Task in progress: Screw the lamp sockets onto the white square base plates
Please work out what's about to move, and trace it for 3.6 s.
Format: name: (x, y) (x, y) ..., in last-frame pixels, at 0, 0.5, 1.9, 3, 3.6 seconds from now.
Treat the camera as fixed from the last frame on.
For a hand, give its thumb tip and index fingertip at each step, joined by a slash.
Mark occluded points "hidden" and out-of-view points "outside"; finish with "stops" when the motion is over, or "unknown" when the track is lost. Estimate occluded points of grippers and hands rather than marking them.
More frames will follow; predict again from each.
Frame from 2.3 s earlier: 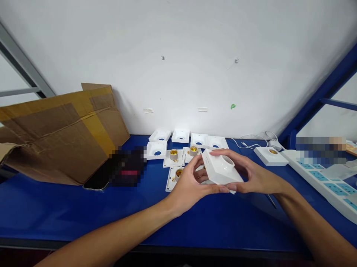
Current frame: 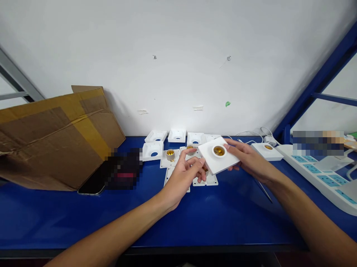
white square cover plate: (219, 154) (236, 175) (233, 175) stops
brass lamp socket on white base: (219, 152) (235, 172) stops
brass lamp socket on white base: (205, 177) (205, 177) (207, 177) (218, 159) (223, 159)
white square cover plate: (213, 139) (213, 139) (213, 139) (229, 135) (232, 143)
left hand: (204, 157)/(199, 151) (208, 174)/(210, 167) (210, 195)/(205, 167) (215, 173)/(202, 150) (218, 172)/(204, 146)
right hand: (221, 146)/(214, 142) (235, 164)/(229, 163) (222, 146)/(223, 142) (232, 137)/(224, 134) (225, 141)/(220, 137)

